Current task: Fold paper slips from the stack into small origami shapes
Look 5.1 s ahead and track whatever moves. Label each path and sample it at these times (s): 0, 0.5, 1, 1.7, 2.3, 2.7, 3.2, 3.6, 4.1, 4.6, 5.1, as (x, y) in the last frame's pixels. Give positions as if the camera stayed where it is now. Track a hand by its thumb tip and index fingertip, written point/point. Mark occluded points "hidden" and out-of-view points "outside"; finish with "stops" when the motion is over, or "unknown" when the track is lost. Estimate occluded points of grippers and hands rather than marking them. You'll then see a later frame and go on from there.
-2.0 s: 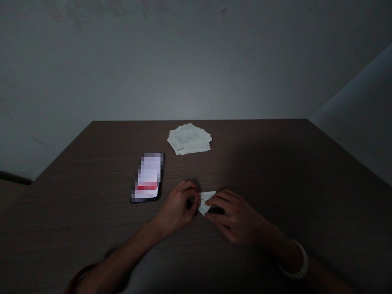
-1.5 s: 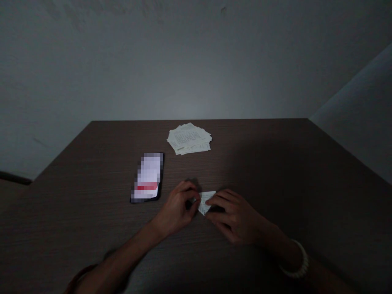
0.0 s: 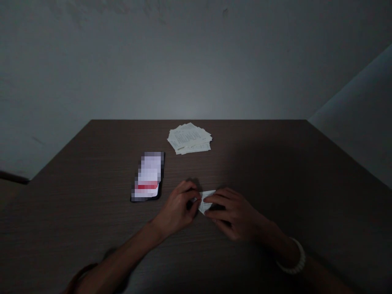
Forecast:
left hand: (199, 200)/(203, 203) (199, 199)/(203, 202) (196, 220)/(206, 217) (186, 209)/(193, 202) (191, 215)/(201, 209) (201, 207)/(199, 210) (197, 202)/(203, 193) (199, 200)/(200, 200) (197, 200)/(201, 204) (196, 203)/(200, 204) (195, 205)/(199, 206)
right hand: (215, 220)/(207, 218) (215, 224)/(209, 220) (214, 223)/(211, 222) (214, 223)/(209, 221) (215, 220)/(208, 218) (210, 205)/(207, 190) (211, 203)/(211, 196) (210, 202)/(212, 197) (211, 198)/(209, 199) (216, 200)/(209, 201) (217, 197)/(215, 198)

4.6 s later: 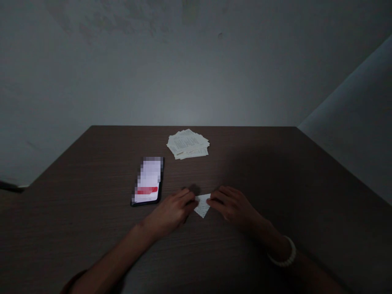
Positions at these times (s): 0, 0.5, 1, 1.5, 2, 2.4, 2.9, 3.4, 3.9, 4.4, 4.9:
left hand: (195, 206)/(198, 207) (194, 207)/(198, 209) (193, 202)/(196, 203) (193, 202)/(195, 206) (192, 204)/(193, 210) (192, 204)/(193, 210) (188, 207)/(194, 207) (195, 210)/(193, 213) (189, 210)/(191, 215) (188, 208)/(190, 212) (190, 217)/(203, 210)
right hand: (213, 203)/(207, 204) (215, 200)/(213, 201) (215, 199)/(213, 201) (212, 199)/(213, 201) (213, 201)/(214, 203) (211, 200)/(210, 201) (215, 203)/(211, 202) (211, 207)/(210, 203) (209, 208)/(197, 204) (221, 204)/(212, 201) (220, 205)/(208, 201)

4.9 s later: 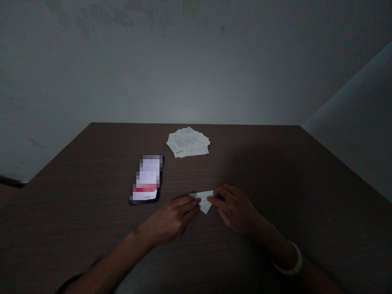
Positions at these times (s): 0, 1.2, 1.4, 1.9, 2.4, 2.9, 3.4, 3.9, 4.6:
left hand: (189, 217)/(203, 210) (192, 214)/(202, 210) (193, 212)/(202, 209) (192, 212)/(202, 208) (195, 209)/(202, 208) (196, 207)/(197, 202) (197, 209)/(203, 198) (190, 206)/(196, 205) (194, 211)/(193, 215)
right hand: (220, 204)/(208, 201) (227, 199)/(217, 196) (218, 204)/(206, 198) (223, 202)/(214, 199) (210, 204)/(206, 194) (208, 207)/(204, 198) (208, 207)/(205, 201) (213, 203)/(210, 208) (208, 208)/(207, 210)

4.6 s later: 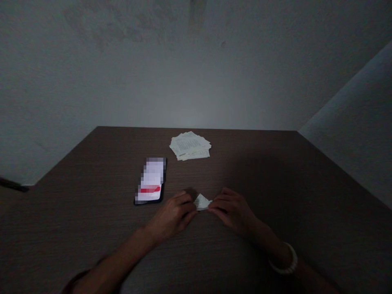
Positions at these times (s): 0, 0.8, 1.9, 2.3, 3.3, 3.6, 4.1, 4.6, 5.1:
left hand: (197, 211)/(195, 215) (196, 205)/(197, 209) (195, 203)/(197, 204) (194, 205)/(198, 206) (198, 207)/(203, 201) (198, 206)/(203, 206) (199, 203)/(201, 206) stops
right hand: (210, 209)/(209, 211) (211, 204)/(209, 198) (211, 202)/(208, 199) (210, 215)/(201, 210) (207, 204)/(205, 202) (206, 202)/(205, 203) (207, 202)/(206, 205) (209, 214)/(203, 209) (219, 209)/(215, 209)

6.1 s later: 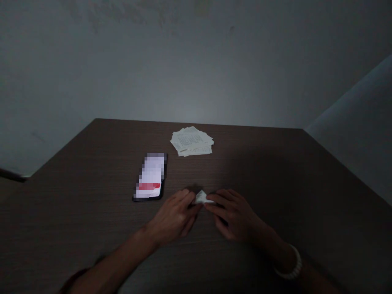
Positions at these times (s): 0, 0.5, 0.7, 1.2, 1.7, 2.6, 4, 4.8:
folded white paper slip: (202, 198) (202, 198) (202, 198) (202, 198) (202, 198) (204, 198) (203, 195) (202, 190)
left hand: (195, 212)/(203, 207) (189, 209)/(196, 210) (184, 210)/(193, 208) (181, 213)/(190, 206) (186, 215)/(198, 205) (196, 202)/(193, 206) (194, 202)/(197, 202) (196, 196)/(199, 200)
right hand: (216, 217)/(204, 207) (215, 216)/(205, 207) (215, 216)/(205, 207) (215, 215)/(205, 208) (215, 216)/(202, 207) (221, 196)/(217, 195) (207, 204)/(209, 202) (207, 199)/(203, 199)

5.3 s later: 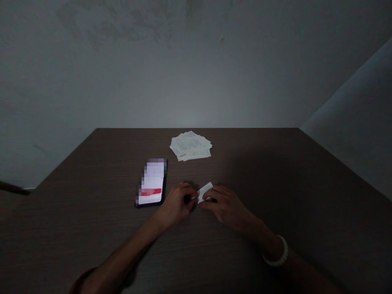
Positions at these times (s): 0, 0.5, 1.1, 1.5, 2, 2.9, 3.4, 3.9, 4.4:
left hand: (195, 200)/(199, 201) (191, 198)/(199, 200) (190, 207)/(197, 210) (189, 207)/(197, 210) (189, 207)/(196, 211) (192, 209)/(196, 207) (192, 209)/(195, 208) (190, 202)/(196, 200) (192, 207)/(200, 205)
right hand: (208, 205)/(199, 206) (210, 204)/(198, 206) (210, 205)/(199, 206) (211, 205)/(199, 206) (210, 206)/(198, 205) (212, 201)/(208, 200) (212, 201)/(208, 200) (214, 201)/(207, 195) (217, 192)/(212, 188)

